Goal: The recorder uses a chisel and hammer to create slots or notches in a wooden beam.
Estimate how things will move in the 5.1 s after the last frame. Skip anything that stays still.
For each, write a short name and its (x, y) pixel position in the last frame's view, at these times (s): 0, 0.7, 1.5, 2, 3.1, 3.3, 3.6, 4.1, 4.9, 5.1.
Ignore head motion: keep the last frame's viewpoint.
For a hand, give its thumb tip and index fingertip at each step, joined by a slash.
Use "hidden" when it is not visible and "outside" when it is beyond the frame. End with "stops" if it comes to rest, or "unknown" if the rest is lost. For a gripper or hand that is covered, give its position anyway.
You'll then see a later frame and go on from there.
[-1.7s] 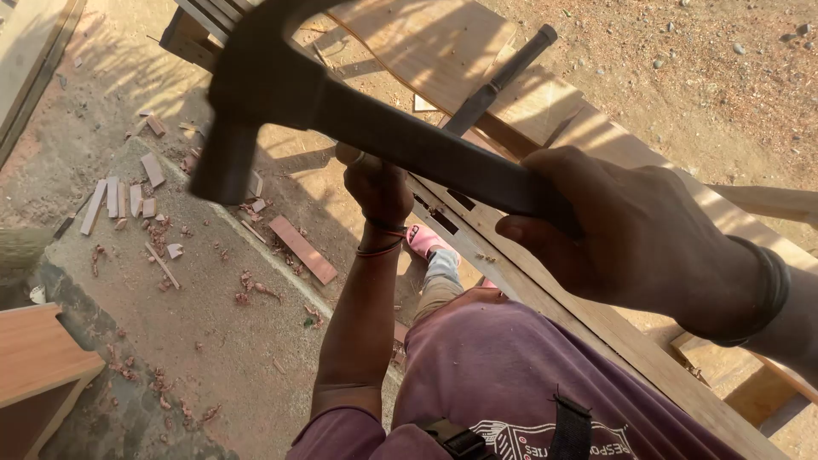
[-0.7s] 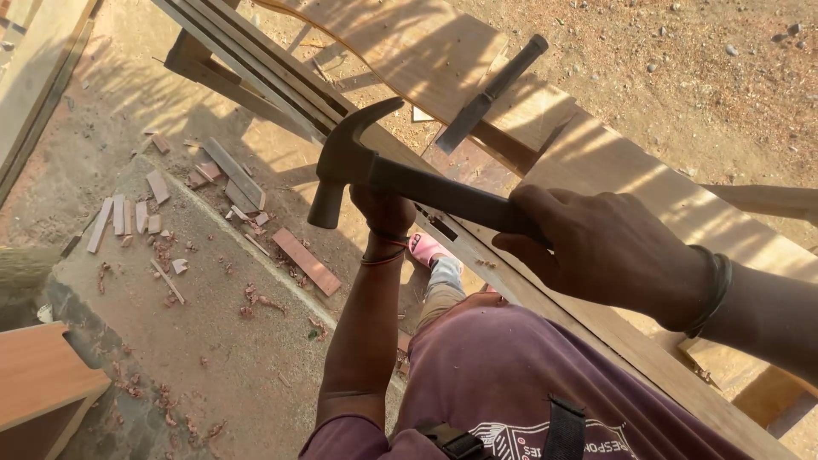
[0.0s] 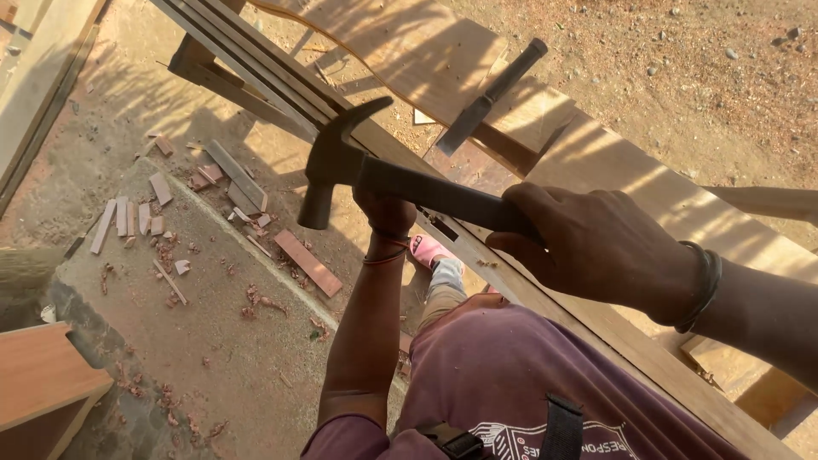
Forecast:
black claw hammer: (415, 188) (384, 160) (568, 225) (553, 284) (547, 288) (548, 282) (537, 207) (441, 208) (446, 187) (446, 185)
narrow chisel with round handle: hidden (363, 182) (364, 175) (355, 158) (350, 173) (367, 185) (376, 200) (365, 196) (346, 190) (348, 190)
left hand: (397, 173)/(396, 177) (398, 165)/(401, 159) (359, 166)/(377, 168) (301, 132)/(343, 140) (327, 176)/(354, 162) (366, 192)/(378, 171) (419, 189)/(405, 176) (415, 189)/(396, 174) (385, 177)/(390, 188) (389, 178)/(393, 190)
right hand: (496, 256)/(512, 226) (501, 250)/(513, 213) (596, 282)/(610, 265) (575, 324)/(593, 307) (566, 329)/(590, 315) (571, 325)/(592, 311) (570, 284)/(591, 247) (521, 280)/(540, 251) (530, 284)/(556, 230) (529, 282)/(555, 228)

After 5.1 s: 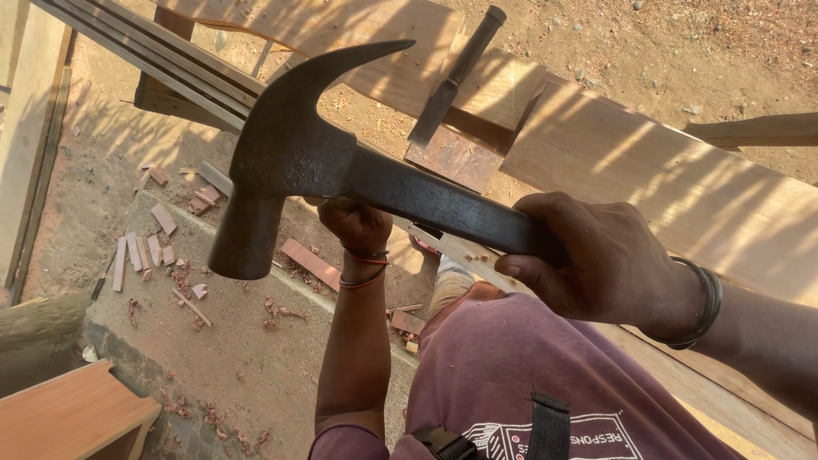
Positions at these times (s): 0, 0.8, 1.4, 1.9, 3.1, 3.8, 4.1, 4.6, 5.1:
black claw hammer: (404, 189) (405, 210) (385, 201) (374, 216) (399, 217) (410, 213) (505, 192) (535, 256) (530, 257)
narrow chisel with round handle: (325, 202) hidden hidden hidden hidden hidden (394, 222) (345, 192) (341, 186)
left hand: (363, 182)/(371, 193) (389, 181)/(377, 181) (397, 192)/(382, 185) (373, 184)/(370, 188) (377, 182)/(373, 187) (383, 182)/(380, 193) (403, 213)/(401, 207) (346, 194)/(366, 186) (341, 192)/(363, 185)
right hand: (504, 273)/(522, 214) (506, 277)/(518, 234) (505, 274)/(522, 212) (485, 278)/(493, 227) (479, 269)/(491, 238) (472, 260)/(495, 239) (538, 257)/(554, 232) (562, 299)/(585, 282) (554, 298)/(574, 281)

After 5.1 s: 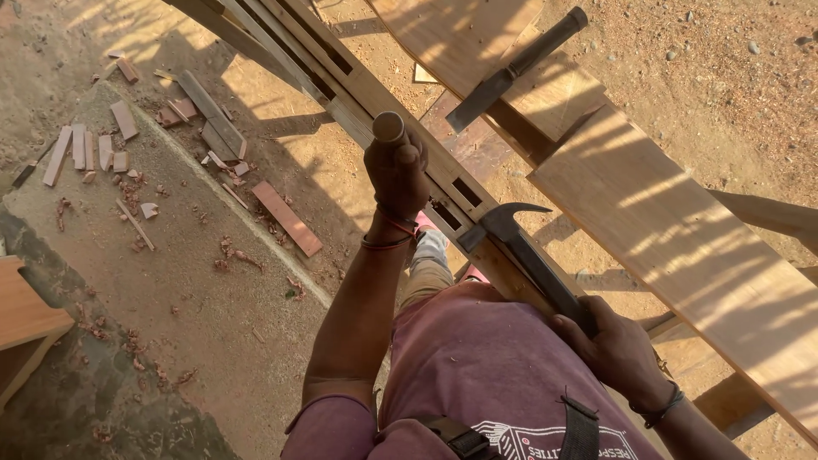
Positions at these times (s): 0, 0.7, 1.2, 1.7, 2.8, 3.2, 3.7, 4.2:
black claw hammer: (543, 275) (548, 267) (551, 274) (552, 273) (557, 286) (559, 300) (563, 301) (548, 289)
narrow chisel with round handle: (397, 148) (393, 172) (358, 121) (365, 126) (463, 8) (476, 24) (472, 37) (454, 33)
left hand: (401, 156)/(416, 154) (391, 156)/(405, 153) (304, 83)/(348, 101) (335, 107)/(371, 117) (490, 13)/outside (490, 44)/(503, 10) (485, 61)/(499, 23) (576, 127)/(629, 87)
right hand: (558, 322)/(577, 309) (562, 316)/(581, 303) (559, 318)/(582, 303) (561, 319)/(585, 313) (571, 329)/(596, 322) (583, 340)/(606, 336) (594, 330)/(617, 322) (655, 207)/(704, 146)

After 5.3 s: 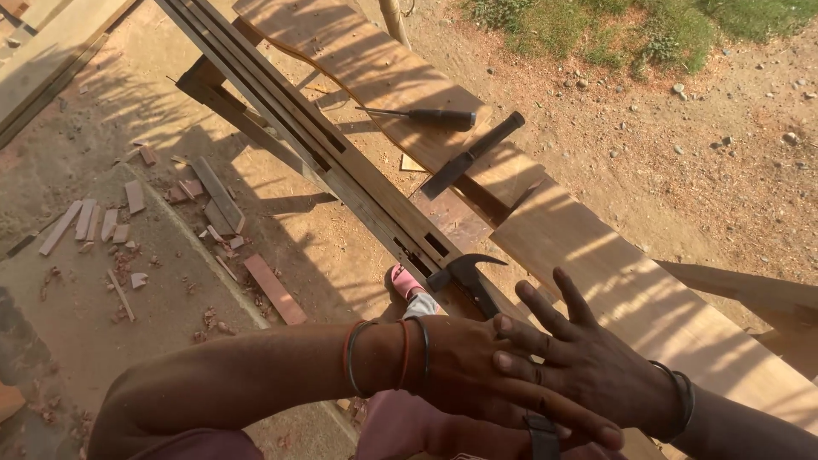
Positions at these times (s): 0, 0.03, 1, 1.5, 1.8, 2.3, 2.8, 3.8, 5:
black claw hammer: (488, 307) (488, 307) (488, 307) (488, 307) (488, 307) (488, 307) (488, 307) (488, 307) (529, 319)
wide flat chisel: (472, 155) (472, 155) (472, 155) (472, 155) (476, 156) (482, 158) (489, 160) (306, 148) (427, 207)
right hand: (530, 445)/(497, 359) (528, 439)/(495, 359) (484, 429)/(461, 351) (487, 370)/(456, 290) (535, 320)/(510, 211) (519, 352)/(498, 341) (559, 363)/(574, 372) (378, 309)/(378, 244) (549, 368)/(576, 369)

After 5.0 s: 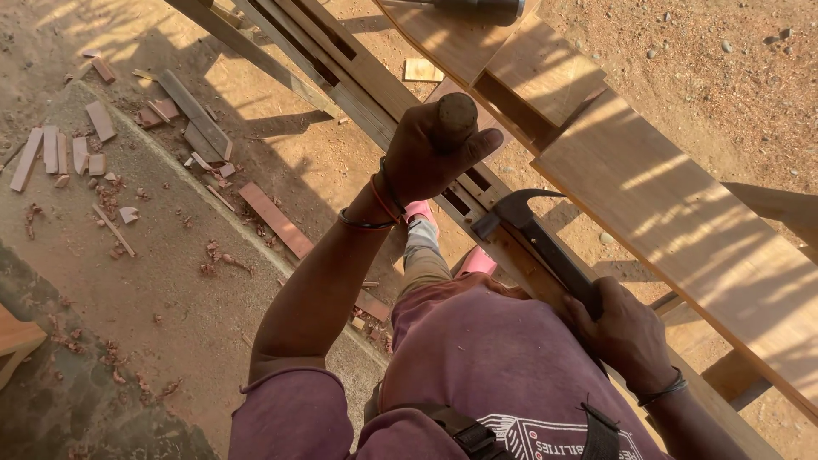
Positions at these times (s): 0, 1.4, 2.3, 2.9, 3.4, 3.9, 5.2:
wide flat chisel: (447, 134) (454, 143) (451, 134) (458, 146) (451, 141) (452, 149) (454, 151)
left hand: (496, 140)/(466, 149) (494, 145)/(466, 160) (487, 140)/(466, 151) (490, 148)/(469, 160) (479, 140)/(462, 152) (480, 147)/(463, 158) (476, 147)/(460, 158)

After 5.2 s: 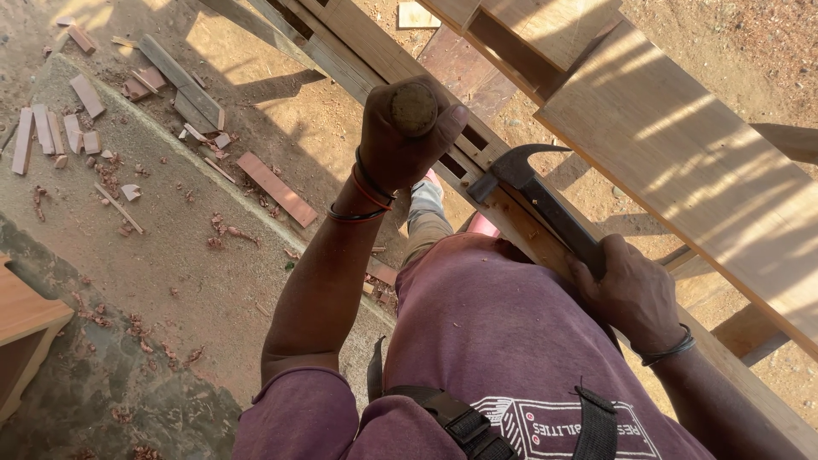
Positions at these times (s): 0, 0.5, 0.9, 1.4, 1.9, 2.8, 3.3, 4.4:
black claw hammer: (561, 218) (562, 218) (608, 117) (472, 151) (497, 158) (471, 157) (485, 146) (502, 162)
left hand: (462, 113)/(447, 126) (461, 111)/(443, 127) (455, 115)/(432, 111) (449, 131)/(438, 134) (452, 140)/(442, 134) (438, 131)/(430, 135) (430, 136)/(427, 137) (442, 129)/(428, 141)
right hand: (571, 262)/(605, 266) (577, 263)/(607, 264) (623, 226)/(660, 191) (584, 261)/(603, 168) (569, 262)/(569, 166) (609, 296)/(670, 204) (591, 283)/(603, 184) (579, 263)/(570, 180)

